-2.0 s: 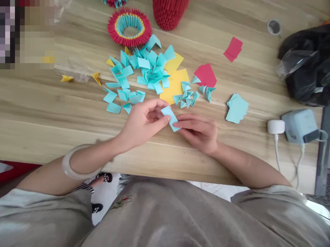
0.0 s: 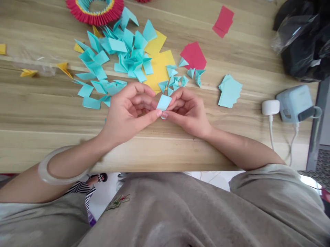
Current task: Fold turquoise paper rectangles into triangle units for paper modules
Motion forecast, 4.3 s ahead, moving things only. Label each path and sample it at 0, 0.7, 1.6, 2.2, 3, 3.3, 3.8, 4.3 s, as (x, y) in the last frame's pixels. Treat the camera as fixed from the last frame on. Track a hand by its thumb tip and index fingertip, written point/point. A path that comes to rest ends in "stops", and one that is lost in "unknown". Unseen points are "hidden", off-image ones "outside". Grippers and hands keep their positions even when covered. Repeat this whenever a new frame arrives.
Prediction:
turquoise folded paper piece: (163, 105) (162, 108) (161, 115) (155, 119) (158, 118) (156, 120) (162, 118) (160, 118)
left hand: (167, 114)/(155, 100) (164, 116)/(153, 102) (166, 117)/(154, 109) (161, 117)/(148, 111) (165, 111)/(145, 109) (161, 113)/(147, 110) (160, 118)/(152, 109) (165, 118)/(150, 109)
right hand: (161, 116)/(170, 108) (163, 115)/(169, 109) (164, 113)/(168, 114) (167, 124)/(158, 126) (167, 123)/(159, 125) (166, 124)/(158, 125) (163, 113)/(164, 118) (160, 115)/(165, 117)

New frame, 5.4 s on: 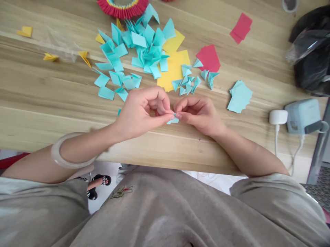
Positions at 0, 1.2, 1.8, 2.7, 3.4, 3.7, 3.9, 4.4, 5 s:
turquoise folded paper piece: (174, 118) (172, 109) (174, 110) (171, 115) (172, 117) (172, 110) (170, 113) (175, 107) (173, 104)
left hand: (174, 117)/(167, 113) (175, 105)/(160, 105) (177, 112)/(164, 109) (177, 113)/(160, 111) (177, 111)/(158, 107) (175, 106)/(155, 105) (173, 108)/(157, 109) (172, 109)/(162, 110) (175, 109)/(170, 110)
right hand: (173, 116)/(177, 117) (173, 122)/(176, 105) (182, 104)/(179, 112) (179, 123)/(172, 120) (179, 123)/(174, 119) (188, 112)/(180, 109) (176, 115)/(172, 113) (176, 113)/(174, 111) (175, 109)/(175, 112)

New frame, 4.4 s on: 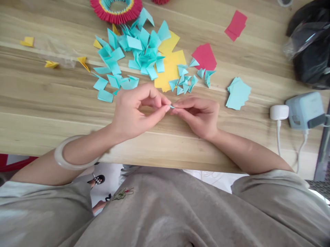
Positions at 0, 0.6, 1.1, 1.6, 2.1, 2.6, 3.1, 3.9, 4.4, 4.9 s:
turquoise folded paper piece: (172, 107) (170, 104) (170, 102) (171, 102) (170, 103) (170, 102) (168, 101) (170, 104) stops
left hand: (169, 110)/(158, 110) (171, 109)/(166, 110) (171, 106)/(169, 104) (174, 108)/(169, 104) (173, 109)/(170, 107) (170, 107)/(170, 107) (168, 103)/(168, 99) (171, 109)/(171, 106) (171, 110)/(172, 108) (170, 110)/(172, 109)
right hand: (173, 113)/(171, 111) (172, 109)/(173, 112) (180, 105)/(172, 111) (177, 111)/(175, 110) (173, 113)/(175, 113) (170, 116)/(174, 111) (175, 108)/(171, 108) (171, 116)/(175, 113) (172, 111)/(174, 114) (169, 114)/(177, 115)

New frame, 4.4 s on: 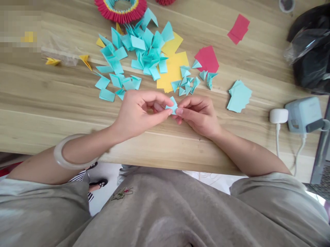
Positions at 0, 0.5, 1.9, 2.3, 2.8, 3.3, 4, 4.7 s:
turquoise folded paper piece: (173, 106) (172, 108) (171, 110) (170, 109) (172, 109) (171, 104) (173, 113) (173, 113)
left hand: (173, 111)/(175, 109) (173, 111)/(174, 110) (172, 114)/(173, 109) (172, 109)/(172, 106) (176, 113)/(175, 109) (176, 111)/(164, 105) (172, 115)/(174, 113) (171, 115)/(175, 113)
right hand: (175, 112)/(176, 115) (172, 115)/(180, 116) (175, 121)/(168, 121) (176, 111)/(175, 117) (174, 116)/(178, 121) (172, 116)/(172, 117) (178, 113)/(177, 115) (175, 112)/(175, 111)

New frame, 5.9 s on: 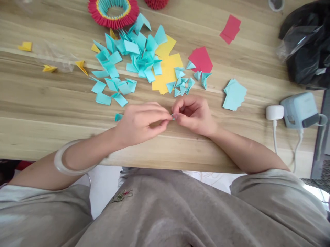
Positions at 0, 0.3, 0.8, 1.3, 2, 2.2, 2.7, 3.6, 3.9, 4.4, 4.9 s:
turquoise folded paper piece: (173, 117) (168, 112) (168, 111) (167, 112) (171, 120) (172, 123) (166, 111) (168, 115) (170, 111) (169, 108) (168, 109)
left hand: (168, 120)/(173, 124) (165, 113)/(170, 115) (165, 111)/(169, 112) (164, 112)/(169, 114) (166, 120)/(171, 114) (170, 124)/(171, 116) (168, 112)/(166, 110) (166, 114)/(166, 114) (170, 115)/(169, 113) (170, 110)/(167, 107) (171, 110)/(165, 112)
right hand: (168, 118)/(176, 119) (169, 114)/(174, 114) (170, 113)/(173, 113) (169, 119)/(172, 115) (168, 122)/(175, 118) (168, 122)/(176, 119) (167, 119)/(171, 115) (168, 122)/(171, 117) (169, 118)/(175, 114) (169, 115)/(172, 113) (169, 116)/(169, 113)

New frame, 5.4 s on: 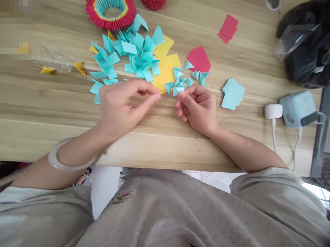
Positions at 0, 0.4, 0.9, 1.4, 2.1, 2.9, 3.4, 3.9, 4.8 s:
turquoise folded paper piece: (179, 91) (173, 104) stops
turquoise folded paper piece: (130, 83) (131, 81) (164, 113) (167, 112) (160, 117) (162, 117) (165, 118) (167, 120) (165, 108)
left hand: (157, 93)/(154, 94) (133, 87)/(134, 83) (160, 108)/(160, 114) (164, 114)/(164, 113) (163, 110)/(161, 111) (163, 112)/(158, 109) (165, 116)/(161, 118) (161, 118)/(165, 122) (164, 112)/(170, 112)
right hand: (180, 93)/(179, 102) (175, 100)/(181, 110) (161, 126)/(166, 112) (168, 117)/(171, 114) (173, 121)/(165, 121) (176, 116)/(167, 116) (166, 118)/(166, 121) (172, 110)/(167, 113) (169, 119)/(168, 118)

